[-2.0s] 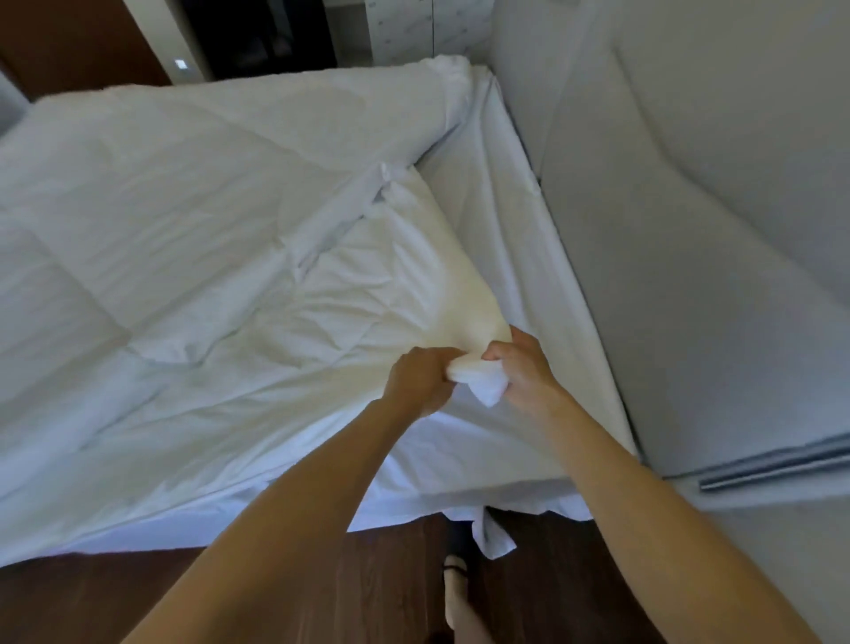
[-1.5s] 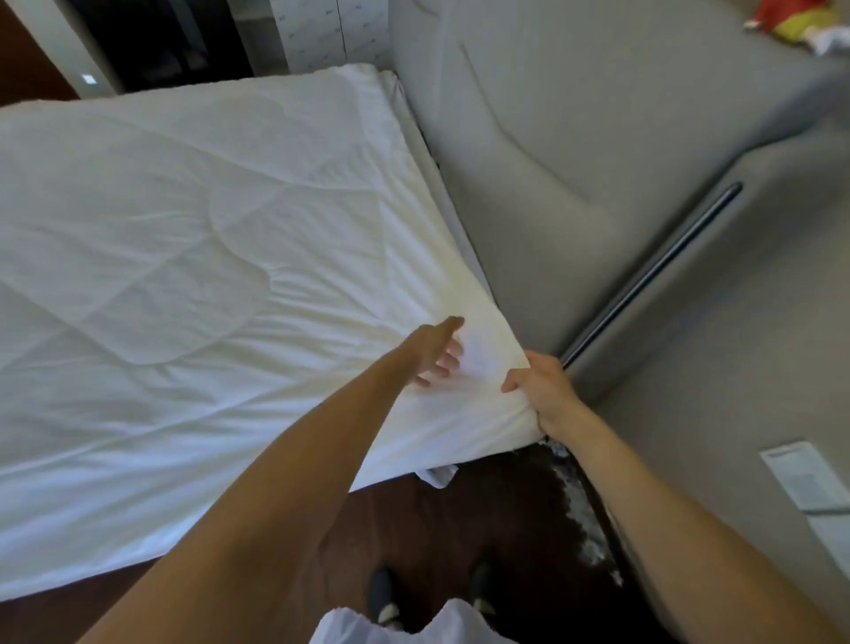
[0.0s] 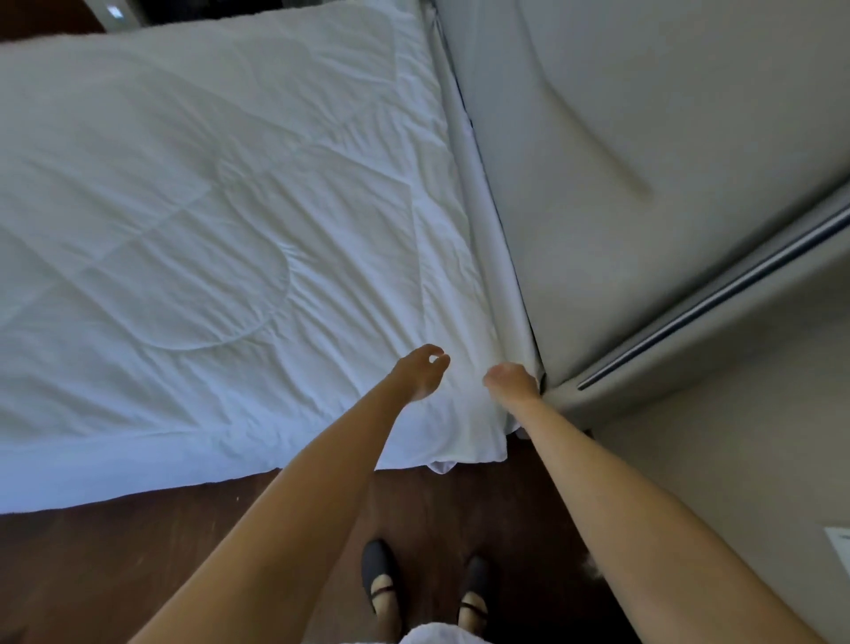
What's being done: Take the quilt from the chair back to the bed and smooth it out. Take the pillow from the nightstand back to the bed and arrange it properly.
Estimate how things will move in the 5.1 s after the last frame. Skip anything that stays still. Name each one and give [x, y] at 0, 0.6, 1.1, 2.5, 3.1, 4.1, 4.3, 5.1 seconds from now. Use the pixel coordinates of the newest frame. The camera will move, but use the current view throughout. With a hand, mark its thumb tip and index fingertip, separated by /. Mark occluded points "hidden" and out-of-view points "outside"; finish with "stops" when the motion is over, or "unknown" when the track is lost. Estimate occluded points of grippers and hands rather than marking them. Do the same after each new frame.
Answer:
left hand: [445, 356]/[442, 356] [101, 294]/[110, 292] outside outside outside outside outside outside
right hand: [493, 376]/[488, 388] [160, 291]/[183, 285] outside outside outside outside outside outside

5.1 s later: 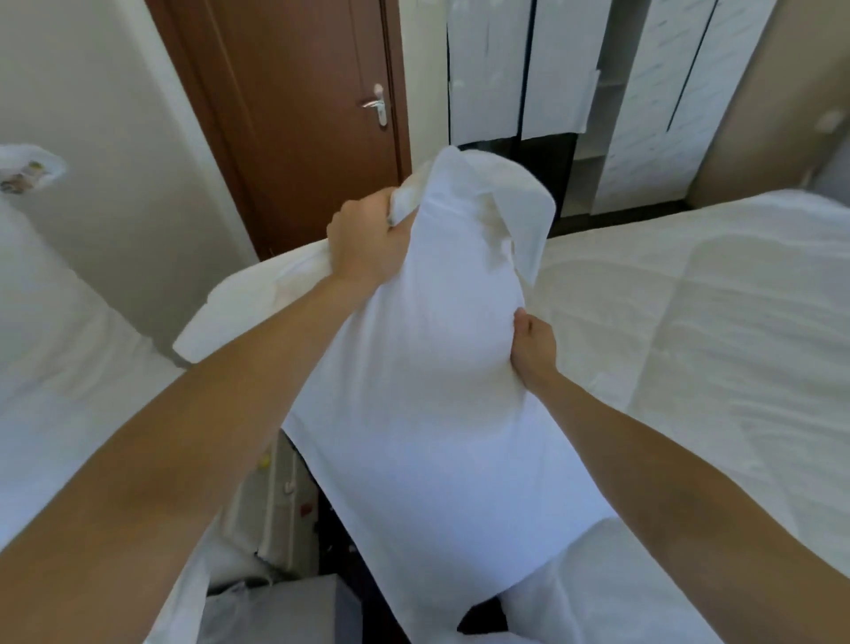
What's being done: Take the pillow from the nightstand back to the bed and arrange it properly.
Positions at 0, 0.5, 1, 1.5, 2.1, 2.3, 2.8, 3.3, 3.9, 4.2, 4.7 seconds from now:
white pillow with gold logo: [432, 385] [451, 225] [430, 189] [422, 137] [493, 148] [531, 144] [627, 110] [743, 101] outside outside outside
left hand: [413, 198]/[406, 204] [372, 128]/[357, 108] [429, 115]/[425, 121] [418, 87]/[415, 96] [511, 101]/[506, 108] [555, 97]/[549, 102] [656, 66]/[650, 74] [783, 53]/[774, 62] outside outside outside
right hand: [523, 312]/[516, 342] [468, 147]/[470, 170] [442, 115]/[443, 129] [426, 90]/[431, 98] [518, 107]/[512, 115] [562, 103]/[556, 111] [664, 70]/[659, 79] [798, 53]/[789, 60] outside outside outside

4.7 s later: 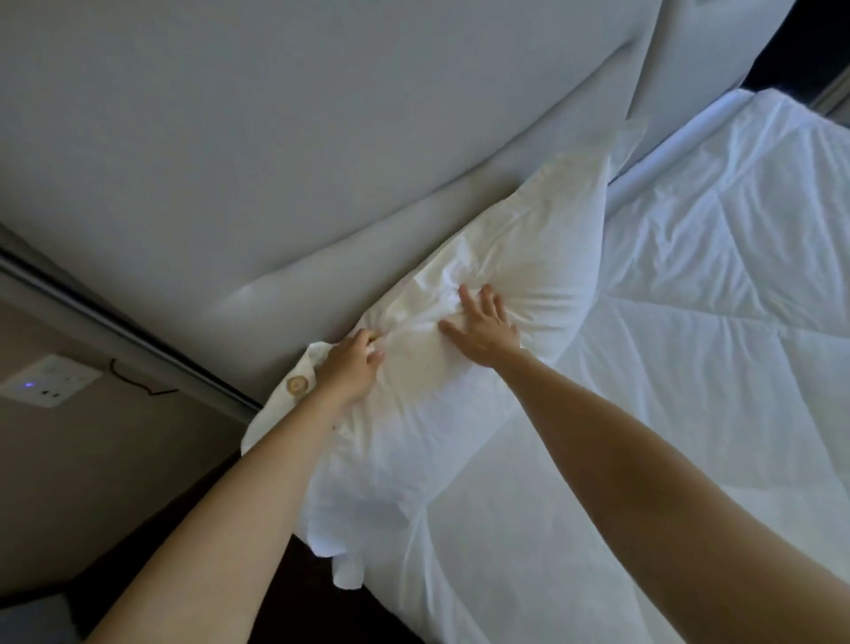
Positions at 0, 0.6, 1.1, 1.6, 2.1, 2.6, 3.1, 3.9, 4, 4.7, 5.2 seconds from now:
white pillow with gold logo: [438, 352] [425, 375] stops
left hand: [379, 348]/[371, 338] [311, 468]/[294, 420] outside unknown
right hand: [440, 321]/[463, 286] [442, 433]/[459, 408] outside unknown

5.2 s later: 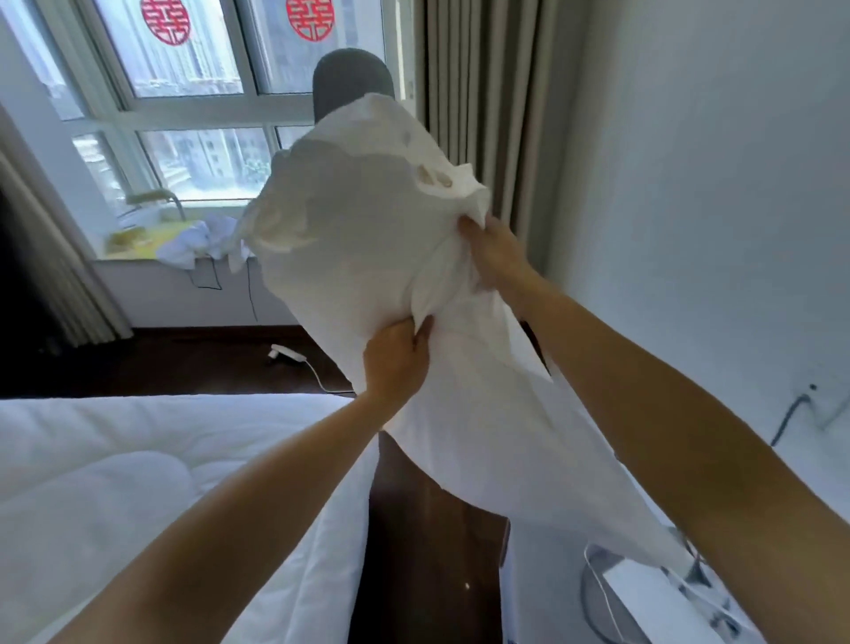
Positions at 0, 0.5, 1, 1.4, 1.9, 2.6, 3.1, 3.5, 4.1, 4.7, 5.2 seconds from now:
white pillow with gold logo: [425, 319] [366, 370] [362, 296] [294, 264] [211, 268] outside outside outside outside outside outside
left hand: [423, 313]/[416, 346] [341, 293]/[339, 315] [333, 227]/[334, 244] [273, 224]/[273, 239] [152, 234]/[156, 245] outside outside outside outside outside outside
right hand: [461, 213]/[452, 222] [383, 308]/[392, 319] [379, 241]/[381, 251] [312, 219]/[316, 228] [189, 217]/[198, 222] outside outside outside outside outside outside

